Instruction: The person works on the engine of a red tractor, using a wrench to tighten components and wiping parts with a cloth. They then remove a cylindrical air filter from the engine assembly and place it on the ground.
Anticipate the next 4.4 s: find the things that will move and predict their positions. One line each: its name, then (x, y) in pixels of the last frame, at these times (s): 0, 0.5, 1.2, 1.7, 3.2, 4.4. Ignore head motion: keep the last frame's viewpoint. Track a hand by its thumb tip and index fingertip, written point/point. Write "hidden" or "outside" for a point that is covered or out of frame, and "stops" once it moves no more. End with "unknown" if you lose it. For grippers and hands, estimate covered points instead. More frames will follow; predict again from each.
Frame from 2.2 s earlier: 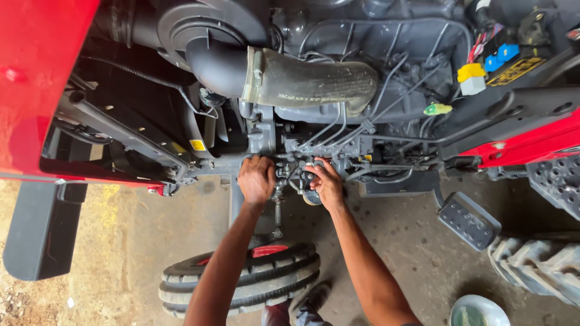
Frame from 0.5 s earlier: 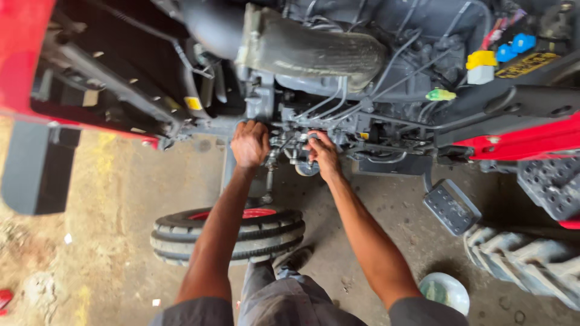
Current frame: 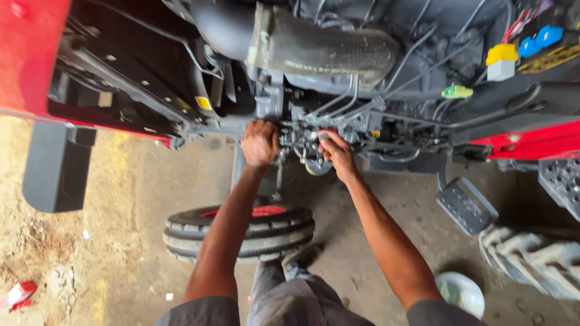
left hand: (276, 134)/(274, 135) (277, 138)/(275, 137) (276, 133)/(275, 133) (276, 135)/(275, 135) (277, 134)/(277, 132) (307, 143)/(309, 142)
right hand: (324, 140)/(319, 136) (325, 145)/(321, 139) (325, 143)/(321, 137) (325, 140)/(321, 135) (325, 136)/(319, 134) (317, 158)/(314, 151)

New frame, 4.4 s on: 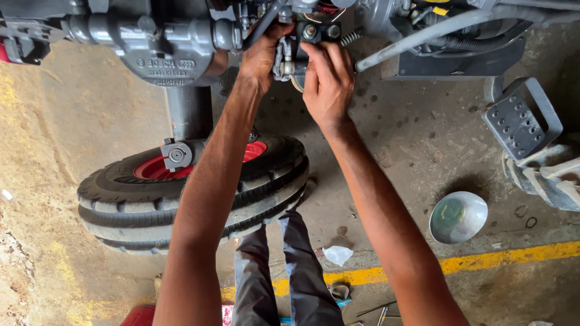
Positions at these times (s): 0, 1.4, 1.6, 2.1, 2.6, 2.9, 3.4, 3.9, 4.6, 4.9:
small grey cloth: (281, 60) hidden hidden (278, 64) (276, 67) (276, 68) (266, 90) hidden hidden hidden
left hand: (288, 25)/(291, 23) (288, 39)/(292, 25) (284, 37)/(288, 22) (278, 22)/(282, 20) (283, 25)/(285, 22) (286, 36)/(285, 23) (264, 52)/(276, 51) outside outside outside
right hand: (314, 59)/(306, 43) (313, 61)/(306, 45) (311, 60)/(304, 45) (314, 61)/(306, 45) (313, 61)/(305, 45) (312, 61)/(305, 46) (316, 63)/(307, 48) outside outside outside

